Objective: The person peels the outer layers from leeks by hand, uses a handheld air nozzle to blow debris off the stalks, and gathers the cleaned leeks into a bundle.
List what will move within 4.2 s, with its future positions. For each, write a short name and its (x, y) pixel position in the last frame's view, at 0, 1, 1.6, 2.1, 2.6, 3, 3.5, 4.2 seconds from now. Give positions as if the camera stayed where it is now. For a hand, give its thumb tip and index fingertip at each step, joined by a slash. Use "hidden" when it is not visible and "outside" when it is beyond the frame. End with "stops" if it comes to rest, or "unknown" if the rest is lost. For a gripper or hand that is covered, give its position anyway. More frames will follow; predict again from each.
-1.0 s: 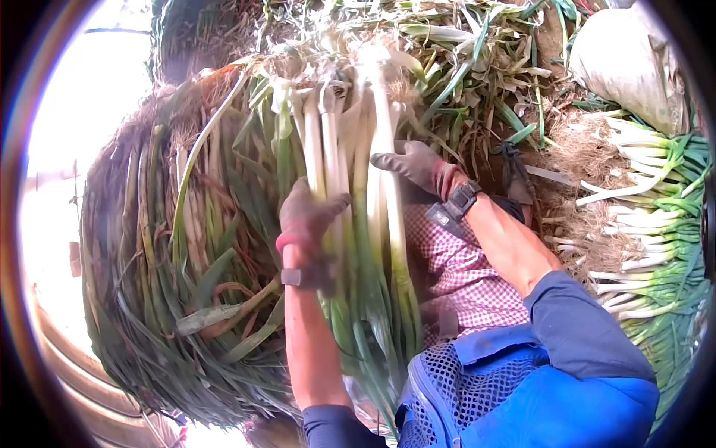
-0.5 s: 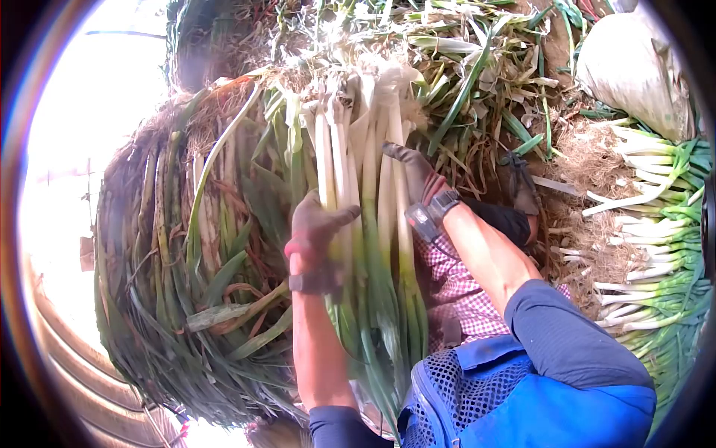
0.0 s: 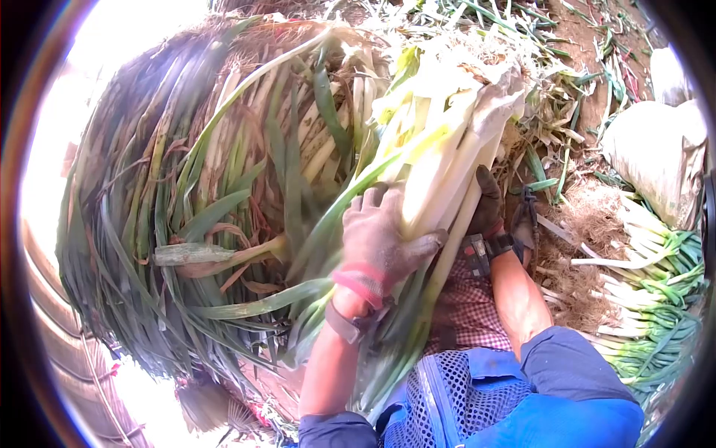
bunch of leeks: (408, 218) (418, 305) (400, 299) (406, 308) (401, 302) (401, 298) (401, 294) (393, 292)
long green outer leek leaf: hidden hidden hidden (420, 235) (530, 105) hidden hidden hidden
left hand: (435, 233)/(396, 185) (450, 338)/(409, 280) (448, 317)/(421, 264) (443, 309)/(426, 262) (428, 301)/(435, 269) (432, 289)/(439, 257) (433, 289)/(440, 255) (432, 286)/(434, 253)
right hand: (482, 165)/(453, 151) (511, 334)/(506, 304) (497, 28)/(491, 16) (456, 191)/(450, 179) outside (462, 210)/(437, 203) (430, 184)/(387, 154) (509, 7)/outside

